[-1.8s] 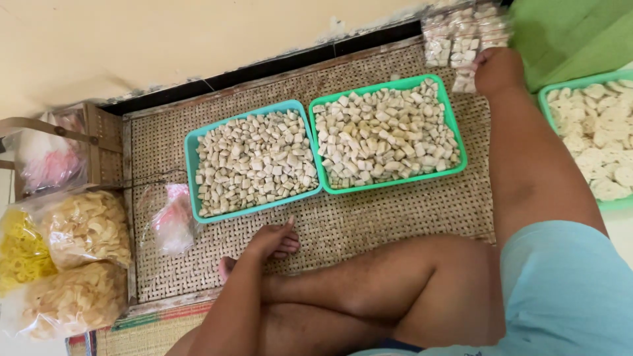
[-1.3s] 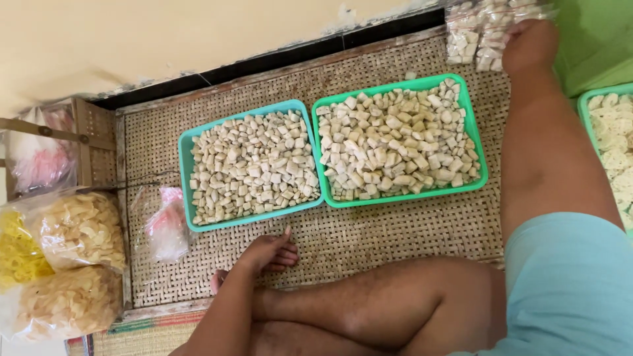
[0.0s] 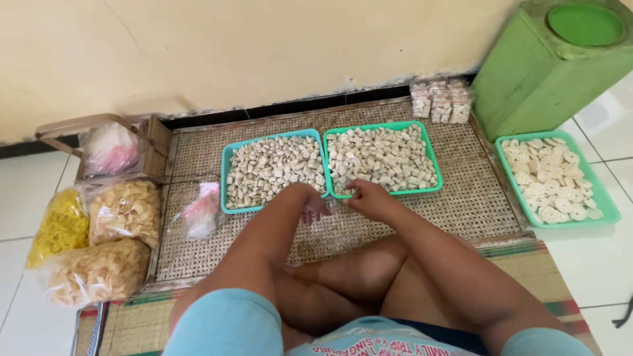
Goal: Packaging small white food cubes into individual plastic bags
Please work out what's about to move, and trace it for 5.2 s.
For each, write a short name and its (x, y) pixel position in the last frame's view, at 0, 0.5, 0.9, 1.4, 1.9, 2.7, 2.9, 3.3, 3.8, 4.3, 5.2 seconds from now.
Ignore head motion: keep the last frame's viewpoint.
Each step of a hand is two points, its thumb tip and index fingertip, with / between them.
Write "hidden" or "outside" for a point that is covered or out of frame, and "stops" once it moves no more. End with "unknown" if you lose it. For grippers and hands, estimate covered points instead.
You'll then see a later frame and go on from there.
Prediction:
small clear zip bag with red seal: hidden hidden hidden hidden (194, 218) (280, 199) (312, 214) (307, 218) (306, 222) (305, 223) (303, 213)
left hand: (331, 217)/(320, 218) (207, 206)/(210, 211) (199, 217)/(197, 219) (204, 209)/(195, 214) (191, 221)/(194, 222) (278, 194)/(276, 187) (311, 203)/(310, 200) (311, 217)/(305, 208) (310, 210)/(312, 212) (308, 208)/(310, 212) (309, 221)/(298, 194)
right hand: (347, 203)/(346, 189) (346, 207)/(346, 195) (343, 220)/(343, 208) (324, 222)/(321, 213) (324, 221)/(322, 218) (321, 181)/(315, 173) (319, 194)/(314, 188) (311, 213)/(309, 206) (316, 218)/(314, 216) (314, 219)/(313, 214) (324, 218)/(312, 202)

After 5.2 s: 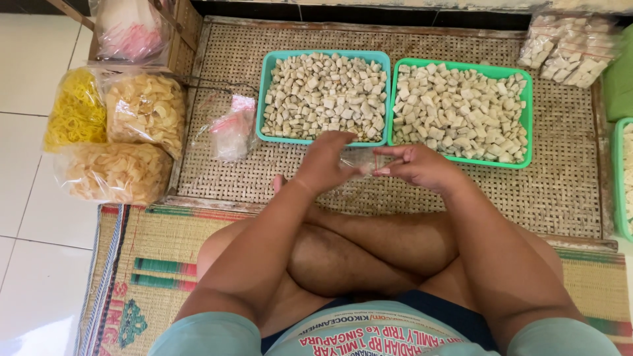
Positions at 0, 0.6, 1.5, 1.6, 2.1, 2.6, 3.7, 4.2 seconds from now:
small clear zip bag with red seal: (359, 162) (366, 171) (337, 134) (337, 131) (342, 131) (363, 150) stops
small white food cube: hidden hidden (367, 108) (366, 106) (373, 108) (368, 150) (362, 150) (355, 157)
left hand: (366, 174)/(357, 137) (370, 188)/(366, 160) (343, 145)/(335, 128) (344, 143)/(335, 127) (349, 142)/(340, 122) (370, 160)/(365, 135) (356, 135)/(363, 141) (359, 137)/(366, 147)
right hand: (384, 174)/(372, 150) (377, 180)/(365, 159) (365, 117)/(368, 105) (368, 114)/(368, 103) (379, 112)/(379, 104) (370, 154)/(372, 144) (381, 158)/(379, 151) (381, 162)/(367, 153)

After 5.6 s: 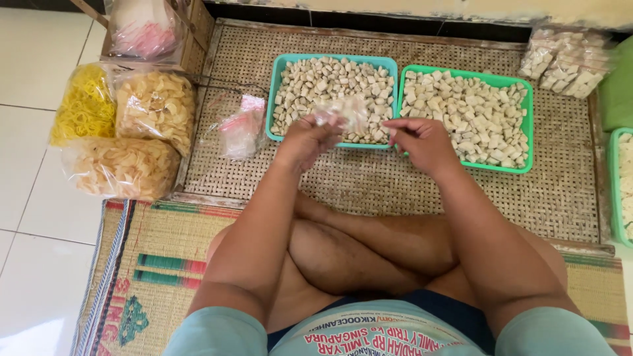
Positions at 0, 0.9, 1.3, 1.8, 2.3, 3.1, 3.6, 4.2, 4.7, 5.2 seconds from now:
small clear zip bag with red seal: (341, 115) (306, 86) (314, 92) (364, 127) (370, 137) (372, 140) (370, 141) stops
small white food cube: (323, 119) (290, 97) (300, 101) (347, 133) (352, 140) (355, 145) (354, 144) (354, 145) (358, 148) (361, 150)
small white food cube: hidden hidden (352, 94) (401, 130) (395, 137) (382, 134) (376, 135) (368, 137) stops
left hand: (336, 120)/(332, 115) (283, 80)/(292, 83) (292, 84)/(303, 86) (342, 113)/(355, 117) (369, 144)/(365, 129) (376, 148)/(366, 138) (374, 145)/(365, 136) (375, 147)/(367, 140) (379, 147)/(369, 144) (383, 150)/(377, 151)
right hand: (392, 134)/(386, 122) (336, 110)/(345, 95) (357, 102)/(350, 90) (405, 131)/(402, 117) (398, 141)/(402, 129) (389, 142)/(394, 128) (388, 142)/(390, 137) (384, 152)/(381, 141) stops

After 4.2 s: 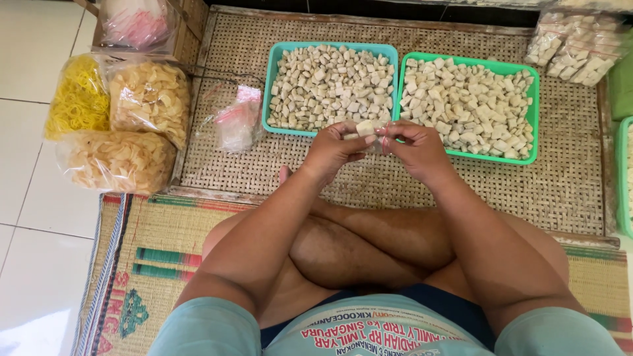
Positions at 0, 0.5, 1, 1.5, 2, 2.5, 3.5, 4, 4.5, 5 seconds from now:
small clear zip bag with red seal: (367, 133) (370, 134) (370, 136) (373, 137) (371, 139) (367, 141) (324, 95) (330, 94) (341, 105) (356, 120)
small white food cube: (351, 136) (355, 139) (358, 142) (365, 143) (362, 147) (356, 151) (310, 109) (316, 108) (326, 117) (340, 131)
small white food cube: (366, 128) (371, 129) (369, 130) (375, 127) (364, 130) (357, 132) (305, 97) (313, 96) (323, 104) (337, 117)
small white food cube: hidden hidden hidden hidden hidden hidden hidden (374, 91) (392, 96) (392, 122)
left hand: (373, 138)/(365, 131) (377, 138)/(367, 135) (380, 141)/(375, 142) (367, 131)/(363, 135) (365, 134)/(368, 130) (364, 129)/(371, 129) (302, 89)/(313, 86) (311, 85)/(322, 84) (323, 96)/(334, 96) (340, 110)/(350, 108)
right hand: (382, 143)/(379, 132) (381, 139)/(384, 134) (379, 139)/(380, 136) (385, 133)/(386, 134) (383, 144)/(376, 139) (382, 147)/(380, 152) (402, 101)/(400, 92) (376, 98)/(380, 90) (407, 96)/(391, 85) (396, 126)/(397, 113)

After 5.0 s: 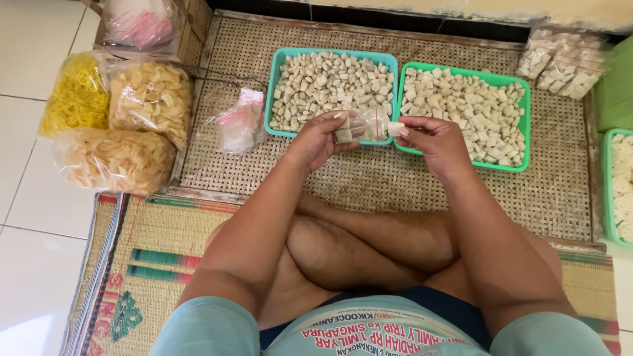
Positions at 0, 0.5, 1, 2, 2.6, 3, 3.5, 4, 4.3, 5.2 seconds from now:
small clear zip bag with red seal: (361, 126) (366, 135) (366, 139) (368, 144) (329, 102) (320, 96) (317, 89) (323, 93) (335, 103) (359, 129)
small white food cube: (344, 135) (350, 143) (351, 146) (351, 150) (312, 114) (306, 109) (305, 104) (310, 105) (318, 114) (340, 137)
small white food cube: (342, 122) (349, 126) (351, 128) (352, 132) (308, 100) (301, 96) (299, 92) (305, 93) (315, 102) hidden
small white food cube: (396, 129) (391, 135) (379, 144) (366, 151) (326, 108) (320, 101) (317, 95) (324, 99) (332, 110) (356, 136)
small white food cube: hidden hidden hidden hidden hidden hidden hidden (367, 98) (379, 97) (380, 127)
left hand: (346, 116)/(355, 113) (356, 124)/(363, 122) (359, 128)/(363, 125) (361, 130)/(366, 127) (308, 95)/(316, 89) (301, 91)/(309, 83) (295, 85)/(306, 78) (306, 85)/(316, 79) (318, 94)/(327, 89) (347, 119)/(355, 115)
right hand: (400, 132)/(401, 120) (396, 136)/(400, 126) (387, 146)/(384, 137) (385, 155)/(375, 144) (427, 117)/(423, 108) (402, 122)/(399, 116) (373, 114)/(373, 108) (372, 102)/(373, 97) (390, 102)/(389, 99) (392, 133)/(392, 128)

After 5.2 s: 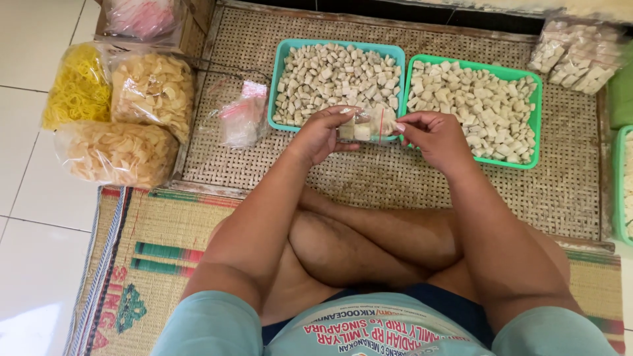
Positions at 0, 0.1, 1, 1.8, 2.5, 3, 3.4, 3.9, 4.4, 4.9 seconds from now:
small clear zip bag with red seal: (366, 124) (367, 125) (369, 126) (367, 127) (365, 136) (363, 136) (361, 135) (334, 109) (340, 109) (332, 97)
small white food cube: (346, 132) (348, 133) (352, 139) (352, 138) (353, 146) (352, 148) (348, 146) hidden hidden hidden
small white food cube: hidden hidden (351, 120) (349, 119) (350, 126) (350, 128) (346, 127) (314, 105) (321, 105) hidden
small white food cube: (362, 132) (364, 133) (367, 135) (365, 136) (366, 144) (366, 145) (362, 145) (335, 118) (340, 119) (330, 106)
small white food cube: (388, 122) (388, 122) (382, 121) (376, 121) (365, 126) (364, 127) (361, 126) (328, 101) (334, 101) hidden
left hand: (353, 114)/(362, 110) (356, 115)/(364, 111) (370, 127)/(365, 115) (368, 120)/(365, 115) (374, 128)/(369, 123) (374, 132)/(369, 125) (371, 133)/(364, 125) (337, 105)/(329, 99) (340, 104)/(336, 100) (323, 90)/(321, 88)
right hand: (399, 128)/(399, 123) (401, 125)/(401, 121) (392, 122)/(395, 117) (385, 134)/(388, 126) (378, 140)/(381, 132) (377, 142)/(377, 133) (382, 142)/(379, 134) (417, 121)/(413, 113) (394, 124)/(395, 117) (379, 120)/(379, 113)

